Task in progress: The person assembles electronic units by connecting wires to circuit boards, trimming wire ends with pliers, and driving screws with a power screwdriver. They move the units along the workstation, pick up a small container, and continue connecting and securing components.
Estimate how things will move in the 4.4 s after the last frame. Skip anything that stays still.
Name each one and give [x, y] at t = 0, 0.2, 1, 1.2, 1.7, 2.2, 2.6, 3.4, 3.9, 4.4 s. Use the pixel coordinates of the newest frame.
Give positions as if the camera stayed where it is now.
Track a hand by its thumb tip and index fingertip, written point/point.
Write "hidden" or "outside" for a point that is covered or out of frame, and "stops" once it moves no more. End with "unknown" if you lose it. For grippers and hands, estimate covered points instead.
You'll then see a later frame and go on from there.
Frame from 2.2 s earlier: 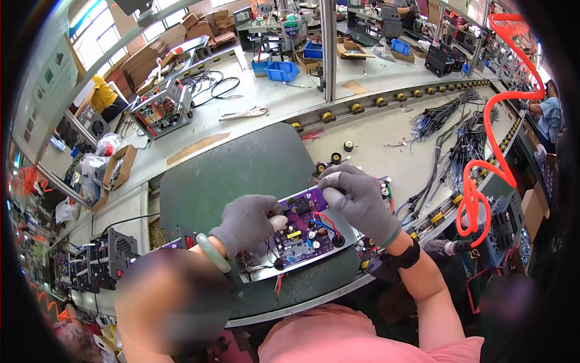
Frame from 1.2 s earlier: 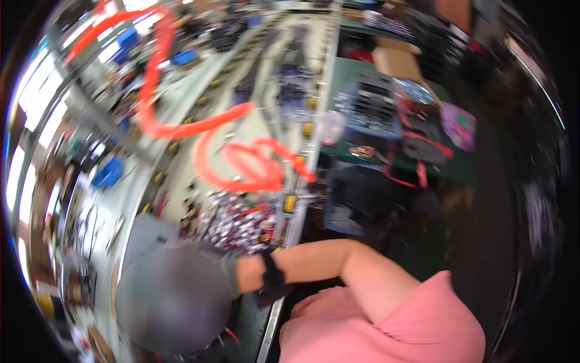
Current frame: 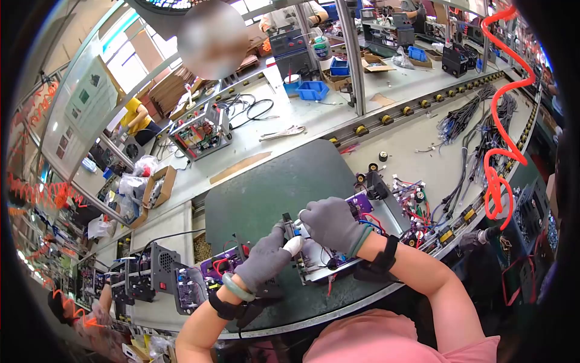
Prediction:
short red wires with black terminals: hidden hidden hidden hidden hidden hidden hidden [375, 281] [366, 265] [361, 260]
left hand: [300, 240]/[289, 228] [299, 240]/[286, 223] [302, 238]/[299, 225] [305, 234]/[308, 221] [301, 237]/[306, 230] [297, 239]/[284, 233] [302, 235]/[294, 232] [380, 306]/[385, 295] [366, 283]/[373, 276] [353, 274]/[347, 268]
right hand: [310, 224]/[310, 221] [309, 226]/[309, 222] [396, 161]/[396, 160] [401, 183]/[401, 183] [416, 182]/[416, 182] [416, 186]/[418, 183] [396, 165]/[395, 160] [380, 268]/[372, 268] [381, 246]/[373, 249] [364, 266]/[358, 265]

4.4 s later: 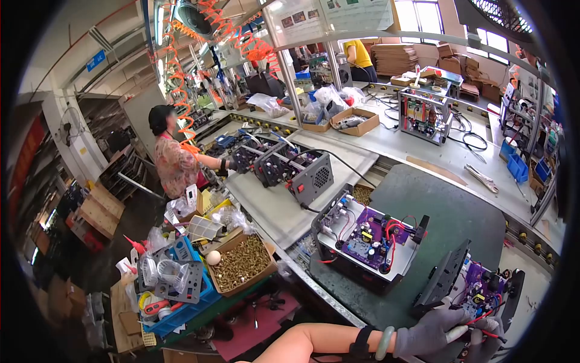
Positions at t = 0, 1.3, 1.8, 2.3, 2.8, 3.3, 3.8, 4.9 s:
short red wires with black terminals: [480, 322] [497, 281] [497, 278] [494, 282] [498, 277] [496, 276] [499, 271] hidden
left hand: [463, 328]/[465, 320] [491, 291]/[490, 289] [492, 290]/[493, 288] [488, 292]/[486, 289] [493, 292]/[489, 287] [492, 286]/[490, 283] [494, 287]/[489, 285] [491, 297]/[495, 290]
right hand: [478, 328]/[477, 324] [497, 300]/[501, 296] [496, 302]/[500, 296] [493, 303]/[495, 298] [495, 304]/[498, 303] [492, 307]/[493, 302] [511, 287]/[510, 287] [512, 289]/[513, 286]

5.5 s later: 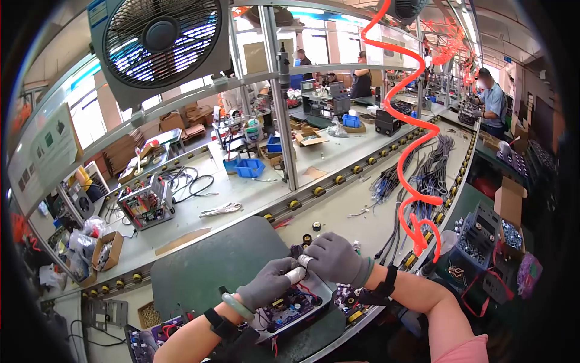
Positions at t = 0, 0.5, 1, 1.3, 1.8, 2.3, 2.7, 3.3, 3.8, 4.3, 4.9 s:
short red wires with black terminals: [301, 286] [297, 283] [295, 271] [292, 271] [297, 274] [301, 275] [299, 280] [295, 288] [299, 284] stops
left hand: [306, 271]/[308, 272] [290, 271]/[288, 268] [295, 275]/[292, 272] [296, 274]/[294, 271] [292, 277]/[290, 275] [296, 276]/[294, 271] [299, 277]/[294, 267] [299, 268]/[297, 265] [294, 266]/[293, 264] stops
right hand: [310, 264]/[304, 258] [302, 264]/[298, 257] [310, 258]/[313, 259] [310, 258]/[313, 257] [310, 259]/[314, 260] [311, 259]/[309, 256] [299, 270]/[295, 261] [302, 261]/[300, 258] [308, 257]/[301, 251] stops

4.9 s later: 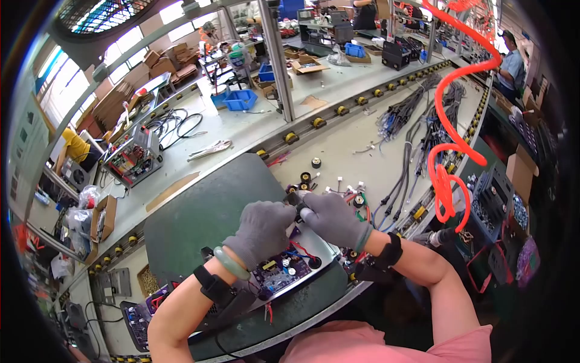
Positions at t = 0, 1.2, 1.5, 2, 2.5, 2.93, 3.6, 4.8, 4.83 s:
open metal unit with purple circuit board: [276, 259] [246, 234] stops
open metal unit with purple circuit board: [159, 307] [159, 307] [159, 307] [159, 307] [159, 307] [162, 317] [166, 314] [161, 333] [161, 333]
short red wires with black terminals: [294, 242] [254, 202] stops
black power cord with blue leads: hidden [402, 184] [390, 183] [291, 262] [219, 294] [196, 307] [203, 304] [198, 307] [201, 308]
left hand: [289, 224]/[285, 222] [268, 362]/[269, 345] [297, 333]/[294, 324] [260, 300]/[252, 287] [256, 344]/[246, 333] [171, 339]/[158, 327] [186, 332]/[182, 325] [162, 303]/[163, 301] [165, 304]/[166, 302]
right hand: [305, 210]/[304, 204] [386, 199]/[384, 196] [378, 204]/[374, 201] [282, 282]/[283, 267] [215, 329]/[207, 320] [196, 316]/[193, 308] [203, 316]/[202, 307] [168, 306]/[157, 293] [172, 305]/[160, 287]

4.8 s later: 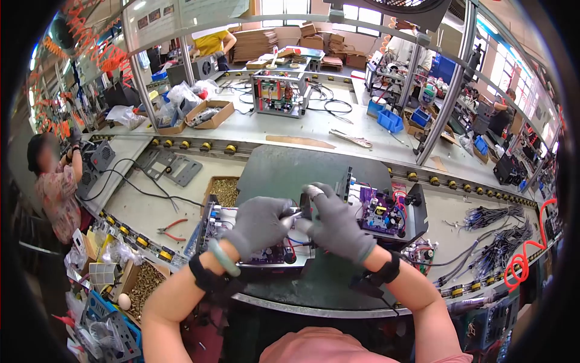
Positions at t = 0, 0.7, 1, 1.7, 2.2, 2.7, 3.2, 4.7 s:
open metal unit with purple circuit board: [256, 236] [256, 234] [257, 233] [259, 234] [261, 229] [263, 237] [315, 238] [284, 228]
black power cord with blue leads: [302, 241] [299, 245] [299, 246] [303, 242] [302, 245] [350, 253] [402, 257] [402, 257]
black power cord with blue leads: hidden hidden hidden hidden hidden hidden [461, 265] [431, 215]
left hand: [294, 215]/[292, 215] [287, 220]/[281, 222] [293, 219]/[286, 220] [295, 218]/[296, 217] [287, 219]/[288, 216] [290, 225]/[289, 219] [333, 271]/[340, 254] [421, 220]/[422, 215]
right hand: [303, 220]/[305, 198] [307, 227]/[315, 203] [307, 228]/[314, 202] [305, 212]/[303, 203] [308, 222]/[315, 198] [301, 227]/[308, 210] [444, 276]/[444, 273] [436, 221]/[434, 215]

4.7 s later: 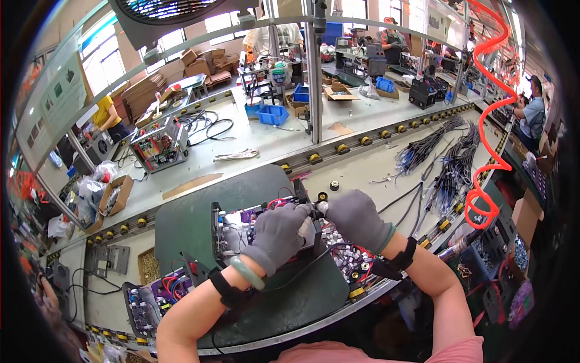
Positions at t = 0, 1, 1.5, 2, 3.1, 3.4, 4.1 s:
black power cord with blue leads: [319, 210] [311, 222] [302, 221] stops
left hand: [306, 223]/[307, 215] [280, 235]/[279, 232] [293, 193]/[295, 193] [284, 209]/[280, 208] [292, 203]/[288, 198] [292, 196]/[296, 191] [284, 203]/[281, 203]
right hand: [330, 213]/[324, 208] [327, 222]/[323, 203] [302, 190]/[296, 163] [300, 203]/[303, 185] [298, 194]/[298, 185] [307, 181]/[306, 167] [307, 203]/[304, 190]

